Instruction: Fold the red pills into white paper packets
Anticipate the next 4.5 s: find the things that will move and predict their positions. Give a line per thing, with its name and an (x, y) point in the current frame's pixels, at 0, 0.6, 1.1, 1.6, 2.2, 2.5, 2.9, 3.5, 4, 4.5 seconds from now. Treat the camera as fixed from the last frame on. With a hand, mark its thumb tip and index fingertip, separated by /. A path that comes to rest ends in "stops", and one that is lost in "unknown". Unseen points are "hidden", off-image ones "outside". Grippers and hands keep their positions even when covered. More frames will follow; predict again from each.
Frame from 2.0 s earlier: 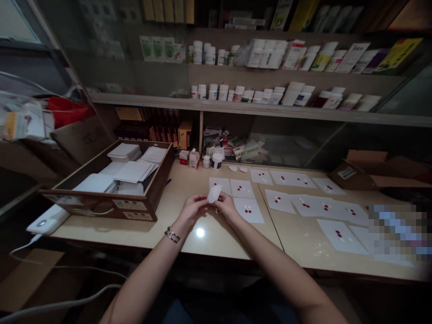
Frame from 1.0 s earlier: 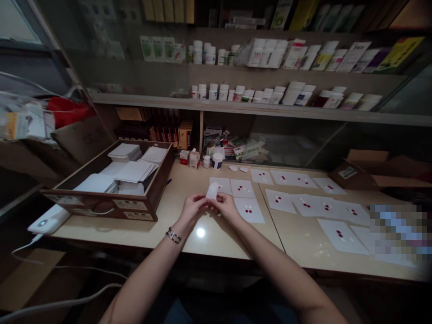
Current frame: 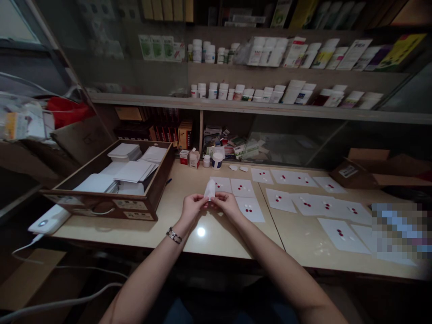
white paper with red pills: (210, 190) (211, 190) (209, 194) (210, 199) (211, 197) (213, 203) (213, 198) (212, 197) (214, 202) (210, 203)

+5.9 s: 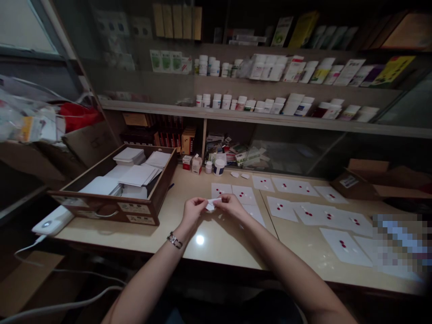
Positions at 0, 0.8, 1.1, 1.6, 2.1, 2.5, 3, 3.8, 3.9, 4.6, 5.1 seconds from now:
left hand: (211, 202)/(208, 204) (213, 204)/(210, 204) (214, 205)/(209, 206) (215, 205)/(213, 208) (217, 208)/(214, 212) (219, 209)/(214, 212) (214, 204)/(211, 206) (212, 202)/(208, 203) (212, 202)/(208, 203) (216, 204)/(211, 203) (216, 207)/(215, 205)

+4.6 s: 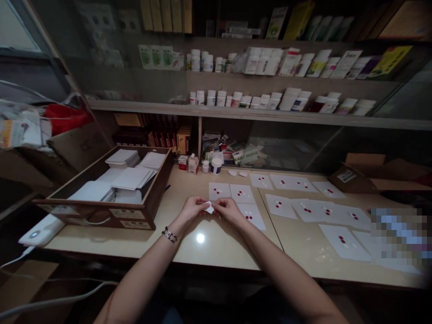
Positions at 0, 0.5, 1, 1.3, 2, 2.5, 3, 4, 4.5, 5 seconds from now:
white paper with red pills: (209, 208) (208, 207) (212, 196) (211, 194) (212, 198) (211, 198) (211, 200) (214, 202) (216, 205) (213, 199)
left hand: (213, 205)/(209, 204) (213, 209)/(212, 206) (207, 198)/(204, 192) (210, 199)/(206, 194) (210, 198)/(203, 192) (210, 198)/(206, 199) (210, 197)/(207, 200) (211, 208)/(218, 201) (213, 208)/(218, 203) (212, 206)/(215, 205)
right hand: (211, 205)/(215, 212) (211, 205)/(213, 208) (212, 200)/(215, 201) (212, 200)/(215, 201) (214, 202)/(214, 196) (212, 203)/(212, 202) (213, 201)/(214, 206) (218, 201)/(216, 206) (220, 204)/(216, 207) (218, 204)/(213, 205)

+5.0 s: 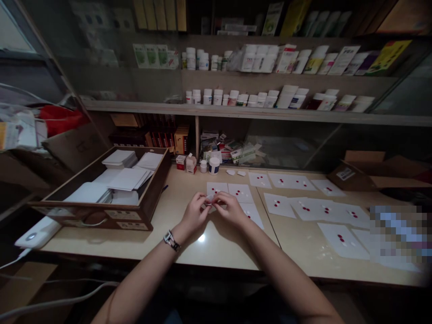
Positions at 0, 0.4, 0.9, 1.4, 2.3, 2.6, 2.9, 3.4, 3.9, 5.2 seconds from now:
white paper with red pills: (210, 199) (210, 202) (209, 200) (210, 200) (208, 210) (207, 220) (209, 220) (208, 221) (204, 218) (238, 178)
left hand: (209, 206)/(212, 204) (210, 205)/(211, 200) (209, 198)/(208, 200) (213, 204)/(209, 203) (209, 206)/(206, 207) (203, 214)/(205, 215) (204, 225)/(211, 216) (204, 232)/(211, 221) (203, 194)/(207, 191) (208, 206)/(212, 206)
right hand: (215, 204)/(211, 205) (213, 204)/(210, 196) (210, 200)/(213, 203) (208, 204)/(211, 207) (210, 204)/(211, 207) (213, 215)/(210, 216) (214, 218)/(208, 215) (213, 228)/(207, 221) (207, 222)/(207, 221) (220, 203)/(222, 203)

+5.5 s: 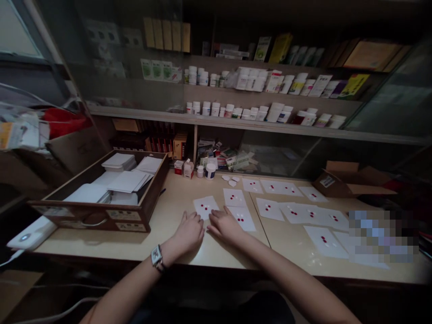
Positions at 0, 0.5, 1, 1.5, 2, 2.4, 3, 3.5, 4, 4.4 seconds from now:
white paper with red pills: (206, 208) (200, 231) (200, 230) (199, 230) (199, 230) (201, 227) (200, 221) stops
left hand: (204, 228)/(204, 227) (202, 251)/(202, 256) (193, 232)/(197, 232) (194, 234)/(196, 235) (196, 245)/(193, 246) (195, 235)/(195, 238) (193, 222)/(197, 222) (196, 230)/(198, 229) (203, 237)/(200, 224) (204, 234)/(200, 224)
right hand: (209, 227)/(211, 222) (207, 250)/(207, 242) (207, 244)/(208, 242) (200, 235)/(197, 231) (209, 239)/(209, 242) (209, 239)/(210, 240) (206, 224)/(206, 228) (206, 222)/(206, 225) (206, 223)/(204, 225) (208, 228)/(204, 225)

